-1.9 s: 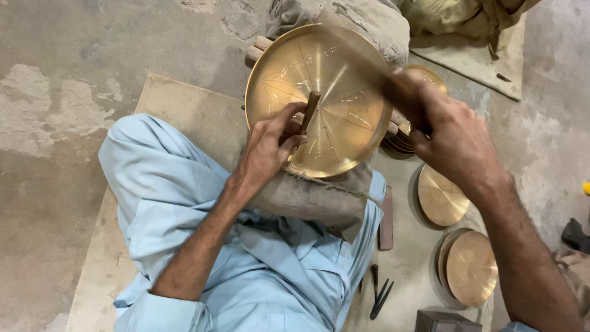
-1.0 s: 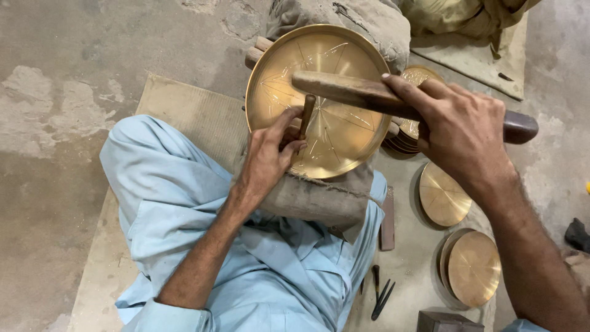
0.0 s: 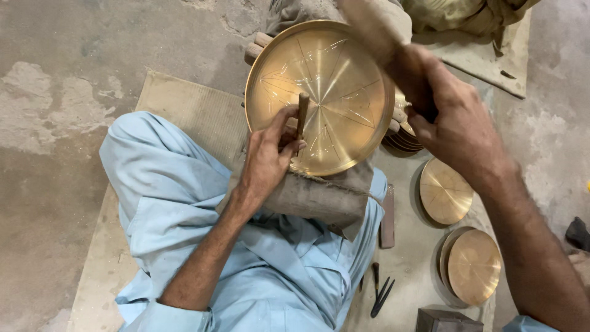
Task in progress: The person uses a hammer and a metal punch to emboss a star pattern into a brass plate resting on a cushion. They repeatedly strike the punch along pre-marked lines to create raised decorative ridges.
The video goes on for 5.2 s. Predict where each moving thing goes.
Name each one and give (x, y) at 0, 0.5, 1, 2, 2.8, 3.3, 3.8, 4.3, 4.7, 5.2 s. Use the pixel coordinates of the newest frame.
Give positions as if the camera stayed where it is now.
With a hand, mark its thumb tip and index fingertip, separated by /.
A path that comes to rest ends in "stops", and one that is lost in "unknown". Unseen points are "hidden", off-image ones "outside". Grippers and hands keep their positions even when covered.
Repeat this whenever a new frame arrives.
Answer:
long wooden mallet stick: (401, 63) (388, 61) (394, 83) (406, 91) (475, 150) (440, 84) (409, 83) (424, 74) (422, 105) (417, 113)
metal punch: (301, 118) (299, 120) (295, 123) (288, 128) (300, 80) (319, 86) (320, 87) (320, 86) (322, 87) (328, 90)
left hand: (305, 142)/(300, 109) (305, 144)/(296, 113) (302, 144)/(291, 116) (304, 148)/(283, 122) (308, 106)/(299, 65) (316, 108)/(320, 74) (315, 110)/(323, 73) (313, 107)/(322, 75) (313, 108)/(324, 76) (315, 113)/(328, 80)
right hand: (408, 109)/(411, 47) (412, 94)/(403, 37) (409, 97)/(379, 53) (410, 94)/(364, 70) (378, 173)/(400, 159) (412, 149)/(439, 114) (416, 131)/(435, 83) (447, 122)/(460, 62) (439, 138)/(428, 85) (431, 149)/(425, 94)

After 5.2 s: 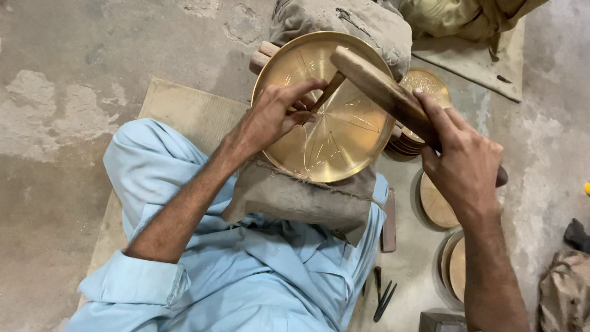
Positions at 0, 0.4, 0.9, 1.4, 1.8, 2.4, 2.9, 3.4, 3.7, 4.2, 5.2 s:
long wooden mallet stick: (415, 114) (433, 100) (417, 116) (412, 120) (413, 125) (415, 107) (400, 113) (392, 120) (392, 123) (388, 136) (434, 147)
metal punch: (326, 94) (329, 97) (332, 103) (334, 107) (334, 108) (327, 96) (328, 102) (330, 107) (332, 110) (331, 116) (330, 121)
left hand: (314, 116)/(326, 84) (314, 116)/(330, 85) (312, 121)/(334, 93) (315, 124)/(337, 95) (313, 126)/(333, 99) (312, 118)/(327, 85) (312, 120)/(331, 89) (311, 124)/(332, 94) (312, 127)/(332, 102) (311, 128)/(336, 106) (308, 130)/(334, 114)
right hand: (430, 150)/(423, 96) (425, 136)/(452, 88) (419, 153)/(441, 107) (417, 154)/(433, 113) (406, 165)/(426, 118) (418, 147)/(437, 113) (419, 148)/(423, 111) (411, 161)/(416, 121) (411, 161)/(418, 126) (403, 177)/(408, 145) (395, 176)/(413, 160)

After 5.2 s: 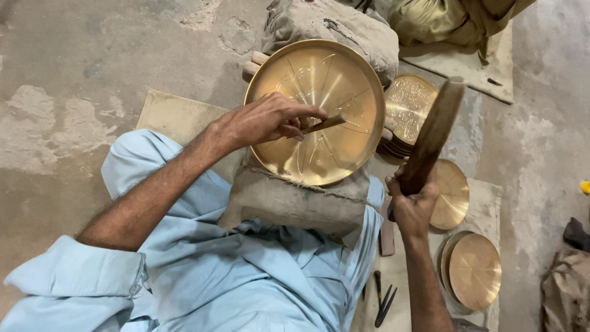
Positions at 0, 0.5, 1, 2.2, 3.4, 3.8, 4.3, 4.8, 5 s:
long wooden mallet stick: (427, 148) (391, 157) (384, 165) (400, 182) (461, 170) (422, 119) (377, 98) (366, 64) (358, 58)
metal punch: (322, 125) (322, 130) (321, 132) (321, 139) (273, 95) (276, 109) (278, 106) (276, 105) (274, 105)
left hand: (301, 135)/(326, 118) (298, 134)/(330, 118) (297, 137)/(330, 121) (292, 136)/(329, 126) (280, 122)/(269, 78) (281, 128)/(277, 96) (281, 128)/(279, 92) (280, 127)/(274, 93) (278, 126)/(270, 93)
right hand: (390, 178)/(407, 161) (392, 186)/(403, 164) (388, 196)/(395, 175) (383, 197)/(396, 185) (395, 205)/(422, 178) (370, 181)/(380, 150) (392, 138)/(393, 87) (398, 109)/(390, 52) (396, 102)/(387, 45)

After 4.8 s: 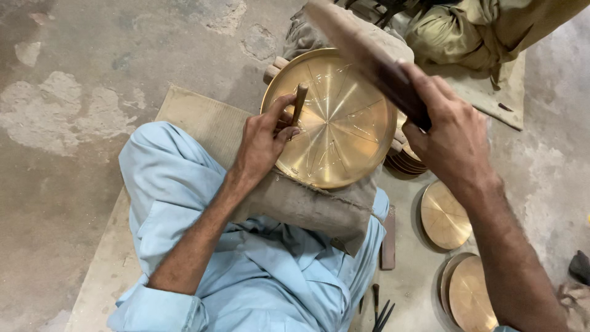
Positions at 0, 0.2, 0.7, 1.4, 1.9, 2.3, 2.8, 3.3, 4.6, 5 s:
long wooden mallet stick: (387, 76) (380, 70) (390, 79) (393, 95) (371, 61) (393, 87) (387, 92) (352, 78) (338, 85) (405, 94)
metal punch: (298, 108) (296, 108) (292, 110) (286, 113) (284, 116) (281, 117) (280, 121) (279, 126) (278, 133) (280, 137)
left hand: (299, 129)/(298, 96) (298, 128)/(293, 96) (295, 129)/(287, 96) (294, 131)/(281, 101) (291, 133)/(277, 104) (292, 134)/(277, 110) (292, 136)/(276, 116) (294, 140)/(274, 123) (300, 143)/(278, 123) (302, 147)/(278, 123)
right hand: (414, 120)/(410, 66) (412, 113)/(408, 60) (415, 99)/(399, 54) (398, 100)/(374, 74) (392, 87)/(384, 36) (386, 91)/(356, 66) (383, 94)/(350, 65) (381, 95)/(351, 48) (373, 94)/(331, 57) (374, 101)/(342, 82)

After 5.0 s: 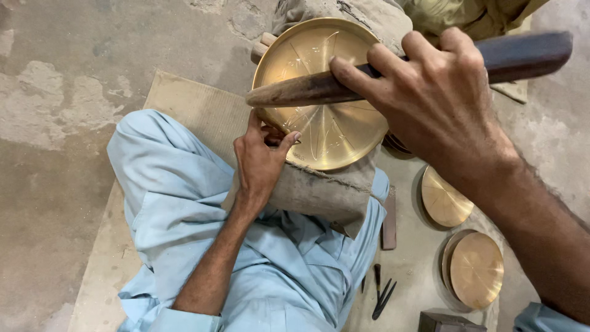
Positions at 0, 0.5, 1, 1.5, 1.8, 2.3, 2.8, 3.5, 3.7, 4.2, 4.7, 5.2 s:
long wooden mallet stick: (410, 74) (409, 75) (397, 82) (401, 86) (366, 70) (380, 60) (365, 61) (413, 80) (414, 85) (382, 62) (409, 100) (409, 97)
metal punch: (274, 123) (275, 122) (277, 125) (280, 125) (284, 120) (293, 114) (291, 118) (292, 123) (294, 125) (267, 113) (266, 86) (287, 106)
left hand: (298, 133)/(272, 108) (299, 134)/(274, 112) (301, 135)/(278, 118) (302, 138)/(277, 119) (300, 137)/(278, 116) (305, 134)/(291, 111) (305, 135)/(290, 119) (309, 139)/(291, 122) (309, 141)/(290, 123) (293, 123)/(272, 108) (289, 98)/(272, 74) (299, 131)/(283, 93)
right hand: (375, 81)/(340, 61) (372, 79)/(338, 57) (365, 90)/(331, 67) (374, 91)/(343, 63) (377, 98)/(355, 39) (399, 95)/(391, 31) (391, 92)/(374, 34) (393, 88)/(356, 61) (387, 89)/(352, 61) (407, 98)/(409, 63) (383, 130)/(395, 119) (393, 132)/(414, 102)

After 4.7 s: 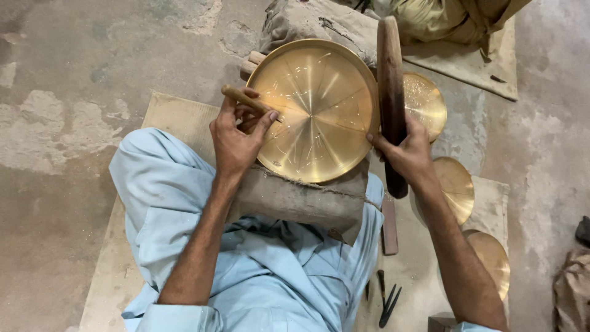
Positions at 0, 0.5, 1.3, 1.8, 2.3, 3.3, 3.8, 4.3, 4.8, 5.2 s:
long wooden mallet stick: (392, 106) (389, 104) (362, 69) (372, 83) (383, 94) (381, 102) (369, 93) (368, 89) (418, 110) (379, 89)
metal punch: (251, 102) (274, 119) (278, 121) (278, 124) (280, 126) (281, 129) (280, 130) (252, 118) (292, 102) (295, 102)
left hand: (274, 112)/(256, 91) (287, 142)/(268, 108) (287, 142)/(273, 110) (286, 143)/(276, 115) (286, 146)/(275, 118) (289, 150)/(278, 124) (288, 151)/(277, 125) (266, 132)/(251, 110) (299, 123)/(292, 89) (298, 123)/(296, 88)
right hand: (369, 136)/(381, 124) (376, 138)/(394, 108) (379, 102)/(371, 48) (383, 105)/(363, 60) (380, 109)/(358, 71) (380, 117)/(352, 84) (372, 115)/(350, 72) (383, 133)/(381, 90) (370, 166)/(382, 137) (393, 130)/(399, 82)

